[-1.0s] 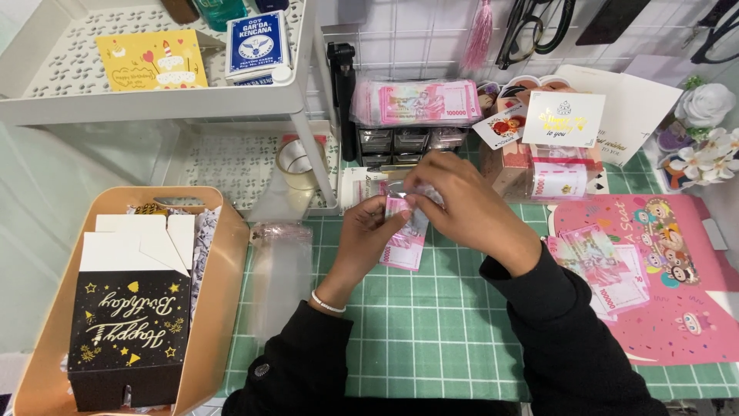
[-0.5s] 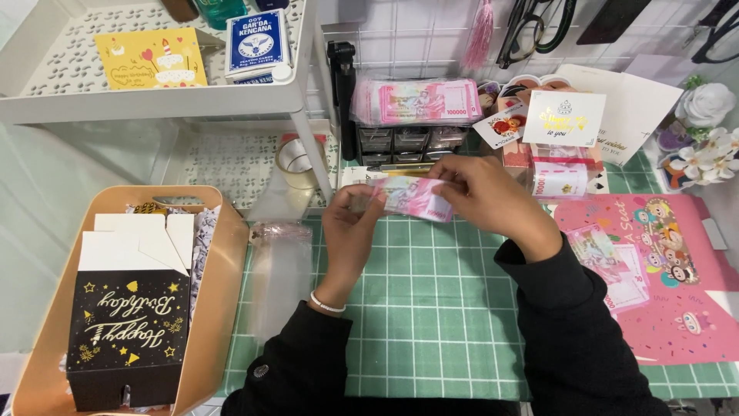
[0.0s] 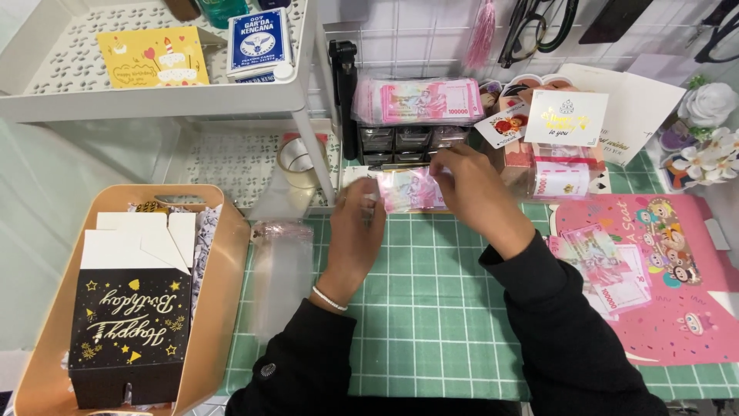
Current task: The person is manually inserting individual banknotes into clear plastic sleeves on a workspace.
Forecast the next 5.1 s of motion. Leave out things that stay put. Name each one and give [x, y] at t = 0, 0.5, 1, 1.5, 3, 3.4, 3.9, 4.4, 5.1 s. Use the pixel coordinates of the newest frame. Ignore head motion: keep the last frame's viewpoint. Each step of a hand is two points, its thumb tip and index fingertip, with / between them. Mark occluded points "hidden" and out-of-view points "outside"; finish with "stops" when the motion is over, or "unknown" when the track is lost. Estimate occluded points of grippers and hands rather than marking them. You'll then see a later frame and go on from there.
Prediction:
left hand: [381, 200]/[375, 181] [369, 196]/[370, 184] [371, 204]/[368, 193] [376, 210]/[365, 195] [377, 214]/[367, 203] [385, 213]/[378, 207] [374, 206]/[367, 192] [291, 275]/[271, 257] [298, 273]/[267, 253]
right hand: [442, 179]/[433, 175] [443, 207]/[439, 174] [447, 220]/[437, 186] [438, 218]/[436, 185] [437, 214]/[432, 184] [437, 210]/[437, 182] [590, 235]/[589, 198] [612, 306]/[644, 296] [615, 303]/[653, 297]

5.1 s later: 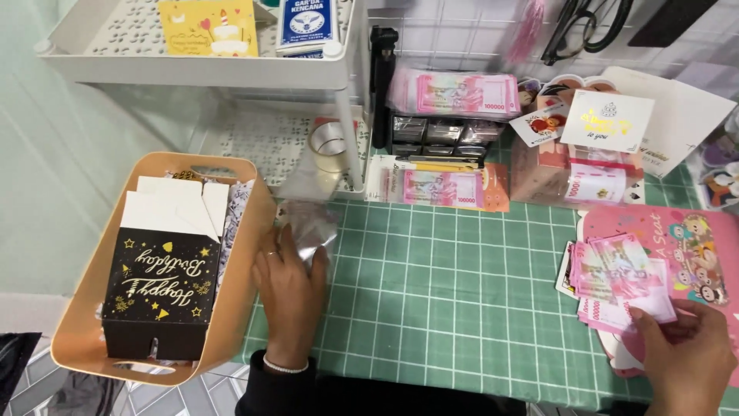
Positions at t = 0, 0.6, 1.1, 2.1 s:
left hand: [318, 250]/[290, 227] [292, 243]/[292, 223] [263, 244]/[271, 226] [260, 227]/[271, 242]

